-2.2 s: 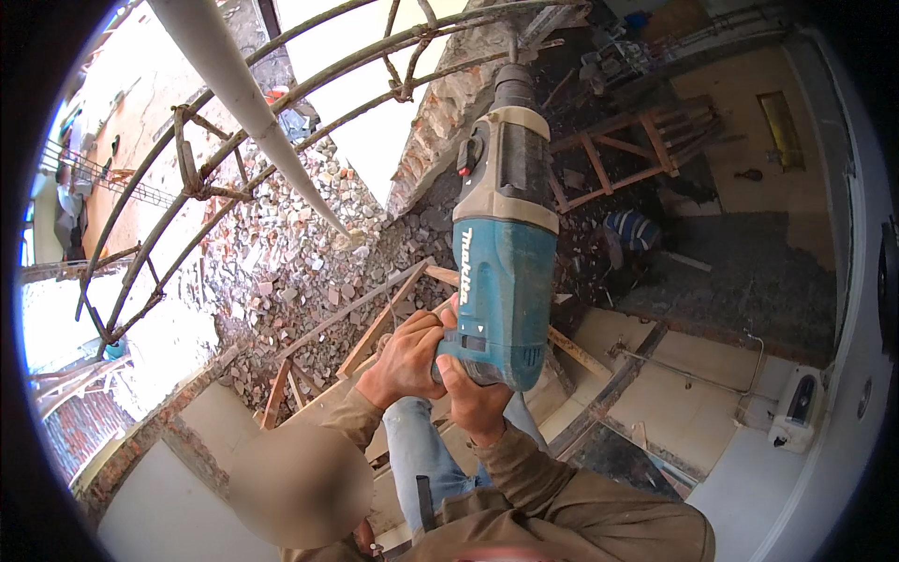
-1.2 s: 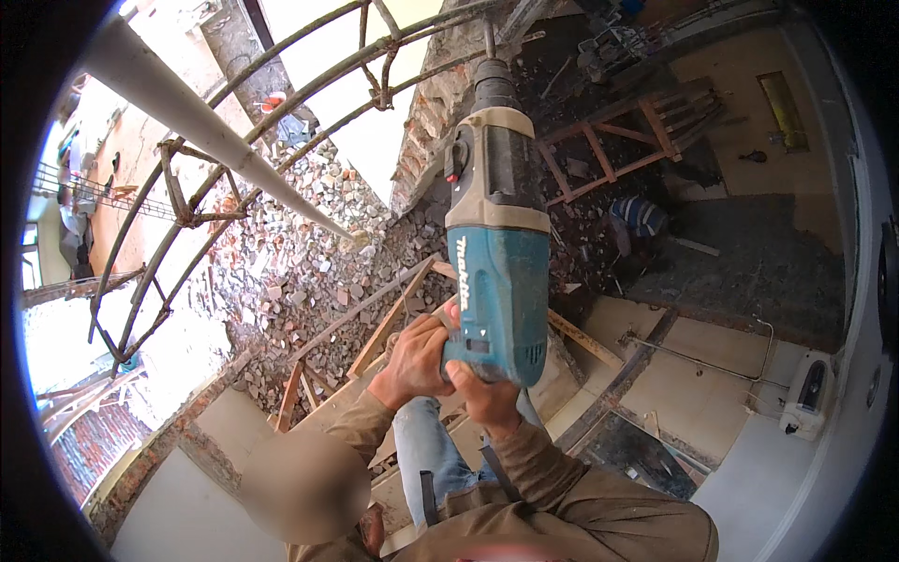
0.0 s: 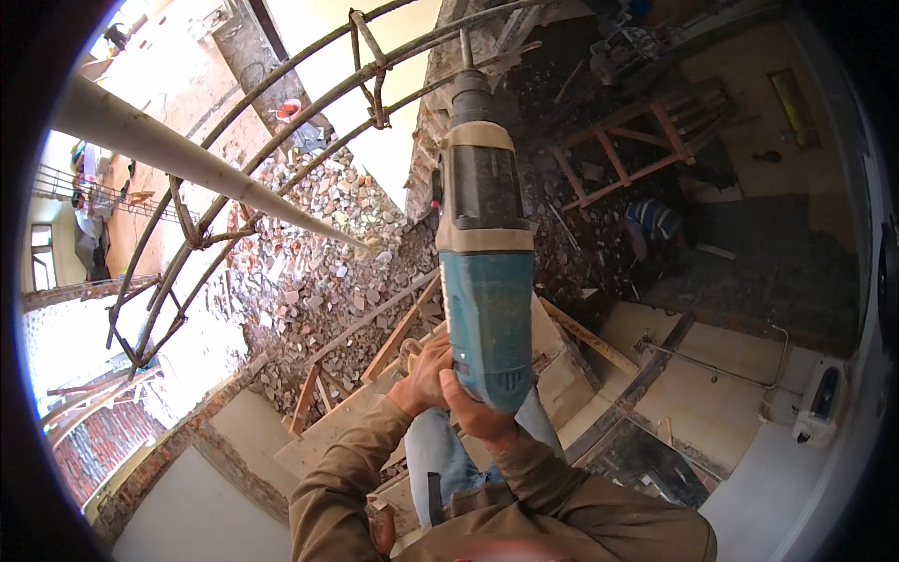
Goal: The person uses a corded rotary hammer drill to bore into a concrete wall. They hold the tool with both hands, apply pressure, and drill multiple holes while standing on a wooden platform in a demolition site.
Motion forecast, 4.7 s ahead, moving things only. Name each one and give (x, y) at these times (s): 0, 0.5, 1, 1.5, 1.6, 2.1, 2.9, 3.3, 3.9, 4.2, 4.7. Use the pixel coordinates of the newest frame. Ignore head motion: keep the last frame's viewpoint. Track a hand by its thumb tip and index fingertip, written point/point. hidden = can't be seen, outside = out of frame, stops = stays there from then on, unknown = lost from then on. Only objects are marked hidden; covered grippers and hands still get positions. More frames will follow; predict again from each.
teal Makita rotary hammer drill: (486, 242) (489, 210) (512, 250) (492, 253) (487, 239) (427, 236) (463, 251) (465, 242) (445, 235) (438, 223) (429, 208)
left hand: (474, 384)/(475, 351) (484, 395)/(494, 350) (478, 395)/(473, 369) (455, 365)/(450, 346) (452, 354)/(451, 332) (454, 350)/(457, 325) (438, 374)/(439, 351) (431, 353)/(428, 335) (429, 321)/(424, 303) (430, 306)/(423, 291) (427, 289)/(420, 280)
right hand: (438, 383)/(475, 329) (445, 370)/(484, 303) (459, 411)/(467, 392) (448, 389)/(450, 373) (441, 377)/(442, 367) (397, 365)/(449, 311) (415, 397)/(419, 380) (415, 379)/(414, 378) (419, 355)/(419, 353) (417, 337)/(417, 337) (418, 324)/(417, 319)

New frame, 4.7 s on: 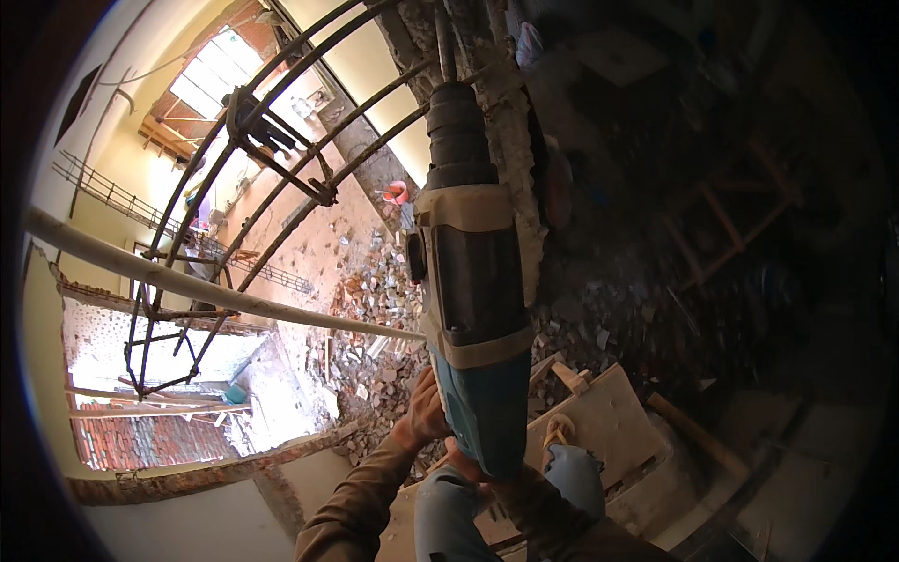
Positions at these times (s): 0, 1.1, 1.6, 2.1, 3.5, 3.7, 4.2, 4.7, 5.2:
teal Makita rotary hammer drill: (475, 302) (466, 257) (464, 232) (460, 232) (509, 236) (507, 228) (416, 238) (443, 245) (491, 250)
left hand: (467, 401)/(458, 390) (506, 362)/(509, 331) (529, 361)/(530, 329) (503, 344)/(506, 314) (521, 378)/(524, 342) (520, 369)/(514, 329) (501, 369)/(500, 330) (511, 375)/(509, 340) (509, 367)/(508, 337)
right hand: (448, 440)/(444, 436) (442, 389)/(504, 343) (428, 426)/(509, 375) (437, 380)/(504, 337) (485, 367)/(542, 335) (479, 361)/(542, 323) (409, 367)/(468, 325) (428, 380)/(496, 333) (471, 379)/(526, 341)

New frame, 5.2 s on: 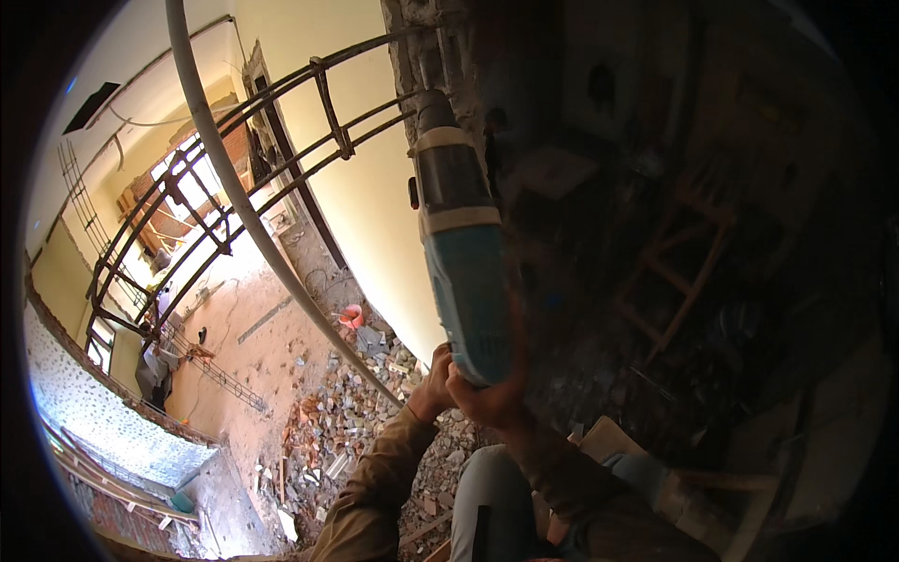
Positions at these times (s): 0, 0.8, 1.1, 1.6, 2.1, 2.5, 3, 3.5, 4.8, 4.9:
teal Makita rotary hammer drill: (462, 232) (475, 225) (465, 226) (461, 214) (450, 211) (470, 197) (466, 197) (427, 160) (416, 162) (403, 164)
left hand: (492, 379)/(485, 342) (458, 344)/(454, 324) (444, 337)/(439, 317) (440, 346)/(430, 317) (479, 374)/(471, 336) (483, 351)/(478, 316) (496, 355)/(477, 317) (511, 330)/(502, 282) (510, 337)/(509, 289) (513, 332)/(511, 285)
right hand: (454, 368)/(507, 299) (465, 317)/(465, 305) (456, 310)/(455, 309) (437, 305)/(440, 301) (419, 347)/(497, 260) (448, 335)/(492, 269) (445, 334)/(501, 256) (413, 289)/(465, 185) (406, 295)/(460, 176) (394, 308)/(448, 184)

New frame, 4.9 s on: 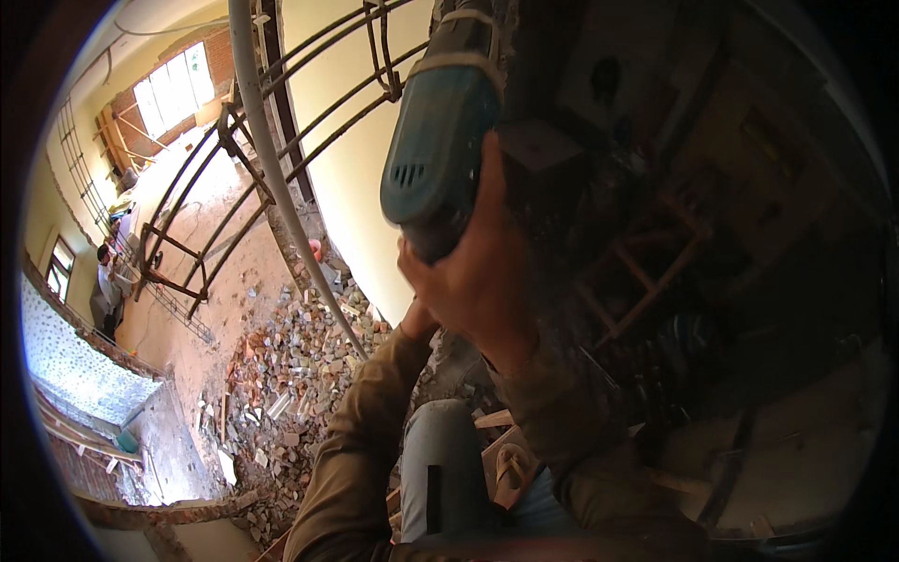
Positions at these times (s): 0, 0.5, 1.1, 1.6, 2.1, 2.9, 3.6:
teal Makita rotary hammer drill: (444, 112) (546, 292) (612, 288) (525, 364) (518, 348) (529, 353) (487, 373)
rusty rebar cage: (277, 126) (277, 126) (277, 126) (281, 129) (121, 138) (273, 464) hidden
left hand: (506, 292)/(510, 248) (501, 416)/(509, 381) (563, 379)/(558, 342) (212, 191)/(194, 171) unknown
right hand: (414, 251)/(500, 145) (475, 414)/(485, 384) (595, 334)/(590, 308) (539, 349)/(531, 355) (526, 346)/(519, 352) (545, 347)/(539, 351) (511, 375)/(511, 381)

